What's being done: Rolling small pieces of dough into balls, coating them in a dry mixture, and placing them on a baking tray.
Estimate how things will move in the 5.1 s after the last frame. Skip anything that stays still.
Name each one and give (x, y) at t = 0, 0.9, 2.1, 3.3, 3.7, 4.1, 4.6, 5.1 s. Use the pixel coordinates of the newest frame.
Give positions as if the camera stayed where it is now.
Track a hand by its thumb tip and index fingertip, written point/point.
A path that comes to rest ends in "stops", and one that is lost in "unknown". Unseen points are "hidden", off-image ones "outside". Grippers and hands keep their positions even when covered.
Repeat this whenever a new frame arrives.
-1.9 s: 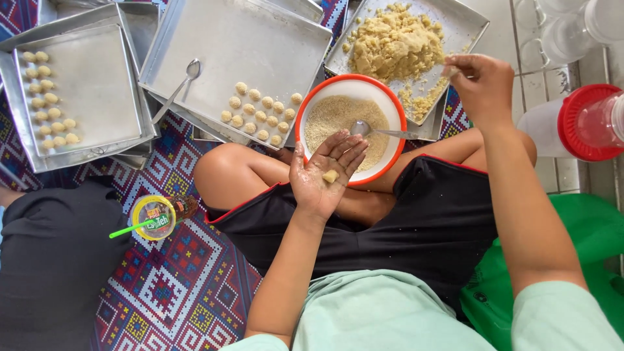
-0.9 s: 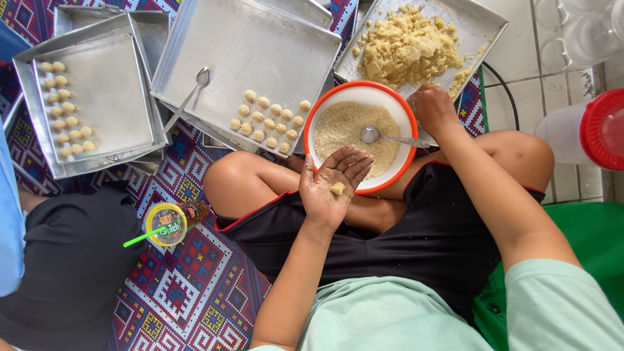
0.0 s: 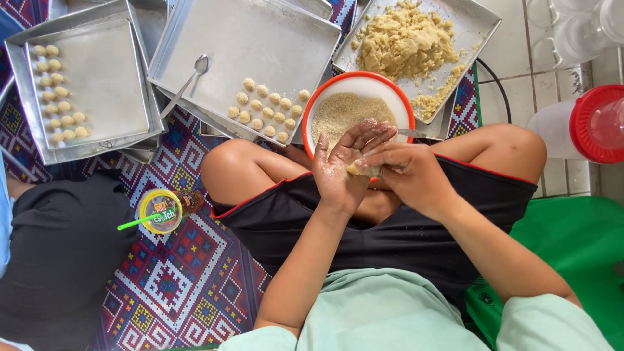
small piece of yellow dough: (353, 170) hidden hidden (337, 179) (339, 179) (338, 178) (340, 180) hidden
left hand: (317, 134)/(366, 123) (318, 146)/(366, 130) (309, 153)/(355, 136) (301, 149)/(348, 129) (298, 149)/(348, 128) (296, 149)/(346, 129) (302, 150)/(354, 130) (305, 148)/(357, 129)
right hand: (365, 171)/(363, 167) (353, 182)/(342, 180) (354, 191)/(341, 185) (347, 186)/(334, 174) (358, 184)/(353, 178) (357, 187)/(351, 179) (348, 185)/(340, 176) (346, 185)/(338, 178)

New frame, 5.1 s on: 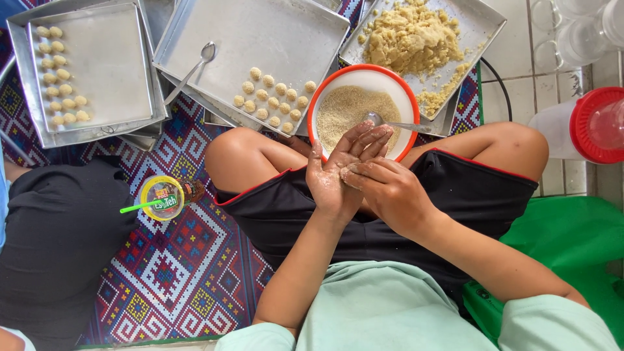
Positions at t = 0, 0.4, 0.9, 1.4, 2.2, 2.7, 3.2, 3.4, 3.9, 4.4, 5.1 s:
small piece of yellow dough: hidden hidden hidden (343, 173) (342, 175) (341, 176) (342, 174) (343, 173) (345, 171) (354, 161) hidden
left hand: (312, 140)/(365, 123) (310, 139)/(363, 121) (308, 139)/(357, 121) (303, 135)/(351, 115) (306, 134)/(354, 117) (311, 136)/(353, 121) (306, 140)/(350, 124) (309, 137)/(353, 121) (300, 129)/(348, 110) stops
right hand: (353, 178)/(345, 171) (351, 182)/(341, 169) (351, 185)/(340, 175) (358, 179)/(348, 171) (354, 181)/(344, 173) (350, 185)/(341, 175) (354, 186)/(339, 181) (353, 184)/(342, 181) (349, 178)/(341, 165) (360, 170)/(353, 156) (355, 174)/(342, 171)

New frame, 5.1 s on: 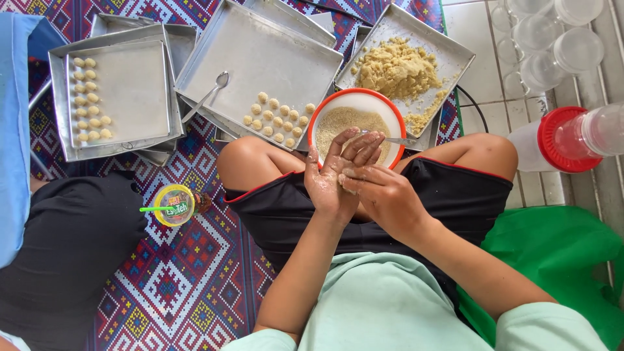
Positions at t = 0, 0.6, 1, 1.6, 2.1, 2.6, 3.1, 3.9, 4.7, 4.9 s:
left hand: (309, 147)/(351, 131) (310, 147)/(354, 130) (309, 150)/(351, 134) (310, 151)/(350, 136) (315, 151)/(353, 140) (311, 151)/(350, 138) (311, 150)/(349, 139) (302, 152)/(341, 135) (304, 157)/(346, 133) (296, 155)/(335, 128)
right hand: (354, 183)/(343, 180) (353, 189)/(338, 181) (350, 193)/(342, 184) (350, 192)/(345, 187) (349, 195)/(343, 189) (351, 192)/(344, 188) (348, 190)/(340, 186) (337, 208)/(335, 175) (329, 227)/(330, 180) (329, 245)/(329, 196)

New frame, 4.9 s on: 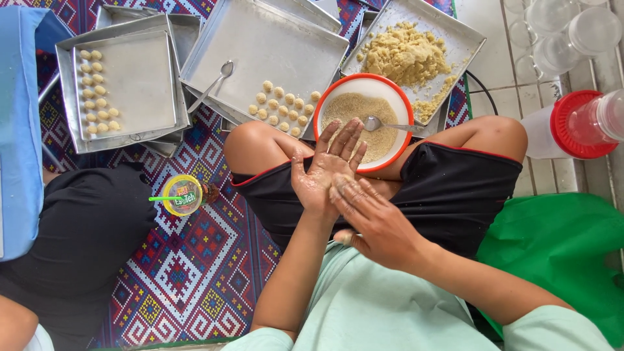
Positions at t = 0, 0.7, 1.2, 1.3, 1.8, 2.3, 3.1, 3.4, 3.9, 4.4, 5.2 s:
right hand: (328, 239)/(328, 190) (332, 230)/(332, 180) (325, 247)/(323, 194) (322, 233)/(321, 180) (326, 223)/(329, 173) (326, 235)/(328, 186) (325, 242)/(324, 192) (328, 225)/(330, 178) (324, 253)/(322, 200) (320, 237)/(319, 187) (333, 218)/(333, 177)

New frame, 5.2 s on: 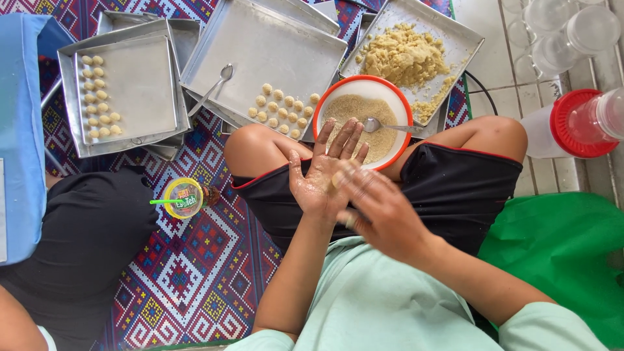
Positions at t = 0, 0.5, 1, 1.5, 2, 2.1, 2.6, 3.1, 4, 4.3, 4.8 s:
small piece of yellow dough: (337, 179) (342, 182) (337, 185) (344, 182) (339, 183) (338, 183) (348, 181) (337, 183) (341, 184) (341, 187) (344, 191)
left hand: (290, 153)/(330, 121) (295, 152)/(334, 123) (290, 154)/(329, 123) (295, 156)/(336, 125) (293, 158)/(333, 128) (294, 157)/(332, 128) (300, 158)/(341, 127) (292, 157)/(332, 127) (299, 159)/(339, 127) (298, 159)/(338, 128) (296, 161)/(334, 130)
right hand: (334, 216)/(334, 176) (343, 191)/(341, 174) (348, 199)/(342, 181) (350, 191)/(348, 176) (348, 197)/(345, 178) (346, 199)/(340, 183) (348, 190)/(349, 176) (344, 201)/(342, 179) (346, 196)/(342, 175) (341, 194)/(340, 179) (343, 199)/(343, 187)

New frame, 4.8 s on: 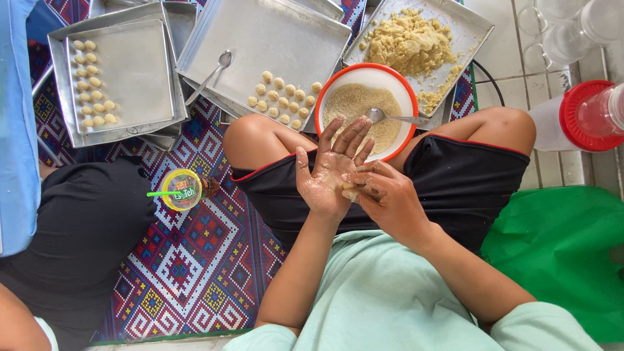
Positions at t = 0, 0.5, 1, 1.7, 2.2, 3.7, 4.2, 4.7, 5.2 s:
small piece of yellow dough: (348, 183) (337, 177) (337, 178) hidden hidden hidden (331, 177) (328, 175) hidden
left hand: (298, 152)/(338, 119) (293, 149)/(332, 119) (293, 150)/(331, 119) (303, 148)/(343, 121) (290, 147)/(326, 117) (292, 151)/(330, 121) (285, 148)/(322, 116) (291, 148)/(329, 118) (295, 151)/(334, 120)
right hand: (346, 191)/(346, 179) (348, 188)/(345, 169) (346, 195)/(339, 176) (343, 188)/(333, 174) (331, 218)/(335, 174) (326, 216)/(330, 167) (328, 224)/(329, 176) (320, 232)/(321, 182) (326, 219)/(328, 170)

